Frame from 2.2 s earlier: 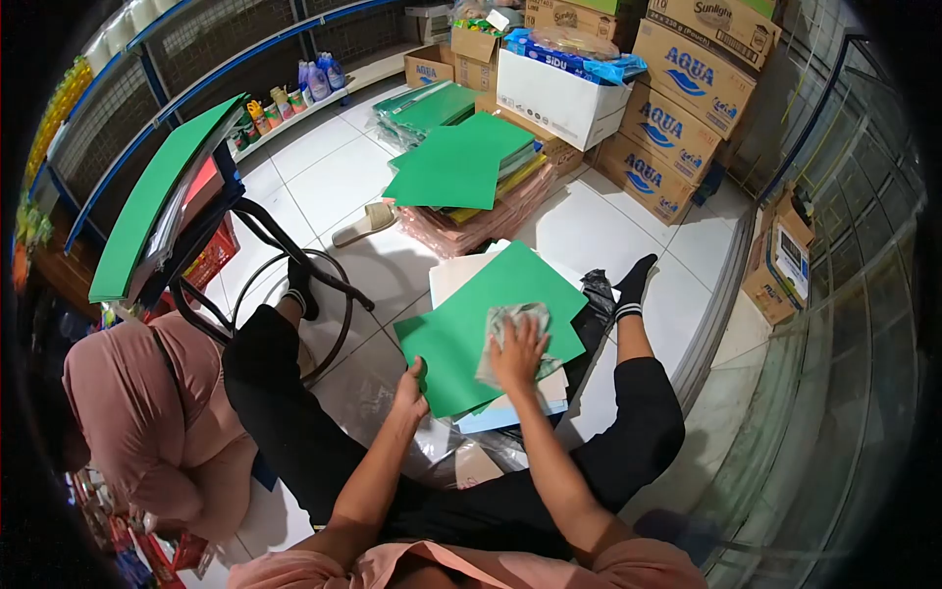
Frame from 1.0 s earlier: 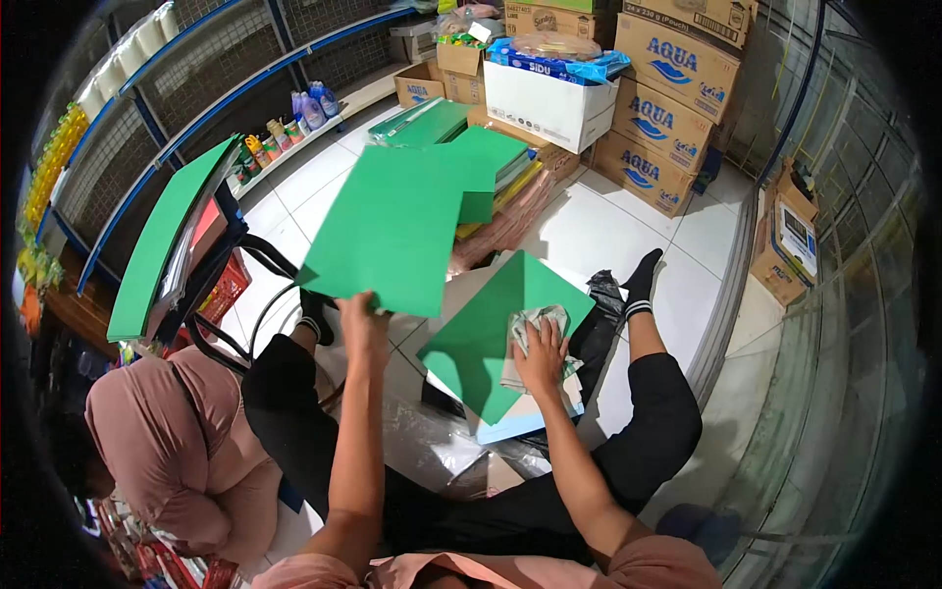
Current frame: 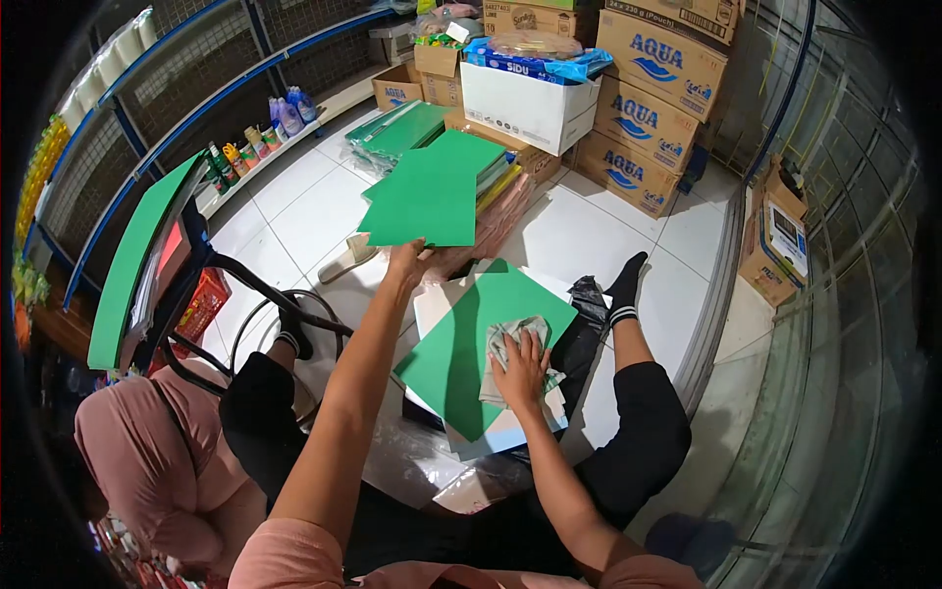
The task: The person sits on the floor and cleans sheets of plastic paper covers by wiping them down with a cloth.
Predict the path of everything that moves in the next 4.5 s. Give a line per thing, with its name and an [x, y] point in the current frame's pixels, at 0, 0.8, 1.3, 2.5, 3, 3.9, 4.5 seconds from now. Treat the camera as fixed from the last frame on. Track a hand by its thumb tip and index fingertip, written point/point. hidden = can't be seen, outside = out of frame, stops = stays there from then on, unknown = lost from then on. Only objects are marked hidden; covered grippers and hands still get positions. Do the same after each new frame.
grey-white cleaning cloth: [515, 346] [455, 372] [491, 359] [441, 353] [451, 338] [459, 370] [492, 314]
green plastic cover sheet: [480, 345] [484, 338] [476, 350] [464, 366] [457, 370] stops
left hand: [424, 241]/[421, 234] [414, 378]/[404, 372] [401, 366]/[398, 366] [412, 398]/[423, 393] [401, 389]/[407, 383] [391, 378]/[414, 379] [403, 384]/[418, 384]
right hand: [493, 356]/[509, 336] [442, 397]/[448, 371] [471, 376]/[480, 351] [429, 366]/[431, 343] [435, 351]/[439, 328] [441, 383]/[450, 357] [473, 320]/[487, 299]

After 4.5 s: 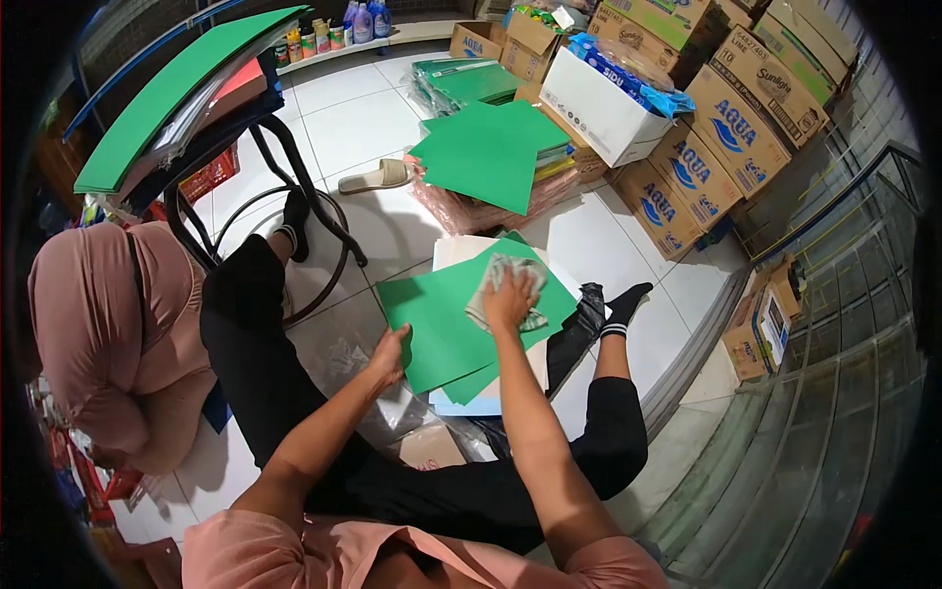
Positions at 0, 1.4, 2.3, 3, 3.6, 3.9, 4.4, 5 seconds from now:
grey-white cleaning cloth: [508, 283] [424, 325] [454, 334] [525, 290] [421, 325] [526, 313] [421, 331] [525, 305]
left hand: [402, 319]/[414, 325] [391, 308]/[427, 315] [385, 308]/[424, 315] [386, 309]/[419, 322] [379, 304]/[418, 309] [397, 313]/[414, 326] [392, 305]/[426, 314] [394, 314]/[412, 322]
right hand: [488, 282]/[507, 268] [407, 333]/[419, 313] [431, 346]/[448, 322] [503, 290]/[519, 278] [406, 336]/[416, 316] [505, 316]/[521, 301] [403, 347]/[415, 321] [503, 305]/[522, 291]

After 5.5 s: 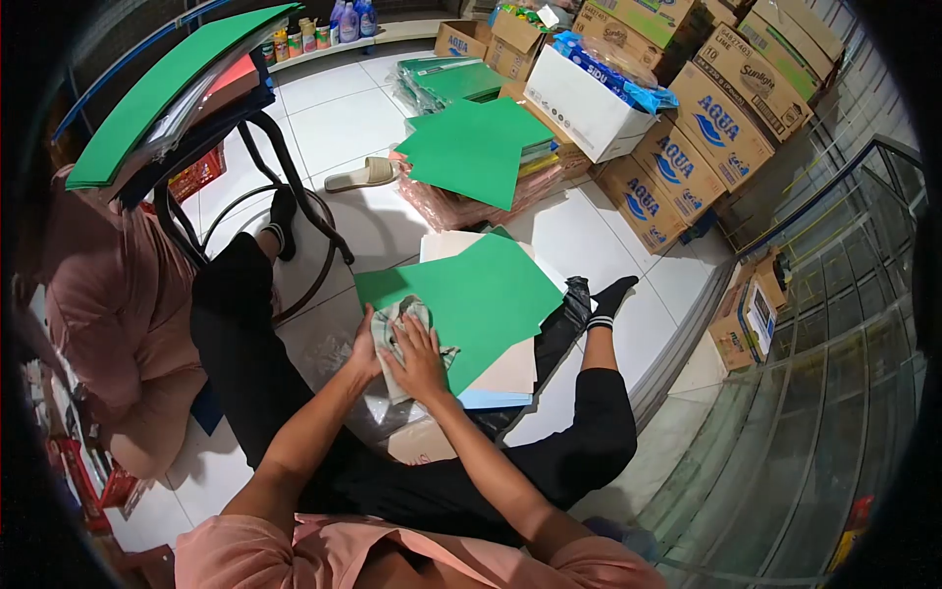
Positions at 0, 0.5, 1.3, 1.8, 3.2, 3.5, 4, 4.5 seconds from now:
grey-white cleaning cloth: [402, 331] [540, 312] [502, 316] [414, 329] [521, 290] [493, 336] [446, 310] [492, 317]
green plastic cover sheet: [442, 315] [458, 294] [466, 325] [465, 326] [456, 320] stops
left hand: [379, 303]/[408, 310] [399, 296]/[402, 302] [404, 315]/[403, 295] [387, 307]/[419, 314] [388, 310]/[410, 322] [383, 309]/[409, 320] [384, 311]/[407, 320] [375, 305]/[403, 315]
right hand: [387, 349]/[396, 321] [526, 316]/[538, 307] [485, 320]/[498, 307] [410, 344]/[414, 320] [502, 292]/[516, 279] [471, 339]/[490, 323] [425, 320]/[438, 300] [469, 324]/[486, 305]

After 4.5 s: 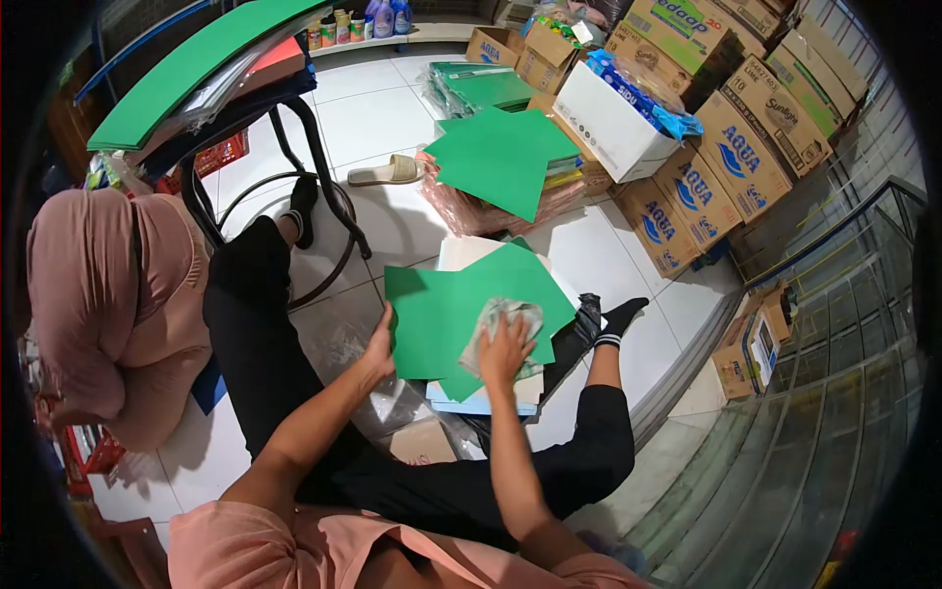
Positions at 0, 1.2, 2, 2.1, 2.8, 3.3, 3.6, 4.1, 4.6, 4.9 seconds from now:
grey-white cleaning cloth: [505, 325] [503, 305] [507, 314] [519, 318] [469, 295] [472, 328] [405, 312] [503, 305] [508, 317] [508, 317]
green plastic cover sheet: [464, 324] [463, 324] [463, 322] [464, 323] [460, 322] [460, 319] [460, 317] [463, 321] [432, 292] [425, 152]
left hand: [391, 303]/[418, 315] [385, 302]/[410, 310] [391, 301]/[412, 313] [389, 301]/[413, 312] [397, 308]/[414, 322] [389, 303]/[416, 315] [379, 293]/[419, 296] [414, 312]/[411, 323] [385, 268]/[373, 284] [356, 161]/[368, 169]
right hand: [482, 331]/[500, 313] [481, 306]/[498, 292] [480, 325]/[494, 306] [498, 323]/[517, 309] [450, 302]/[463, 285] [450, 336]/[466, 318] [389, 324]/[401, 305] [476, 307]/[494, 297] [488, 321]/[506, 309] [484, 324]/[503, 311]

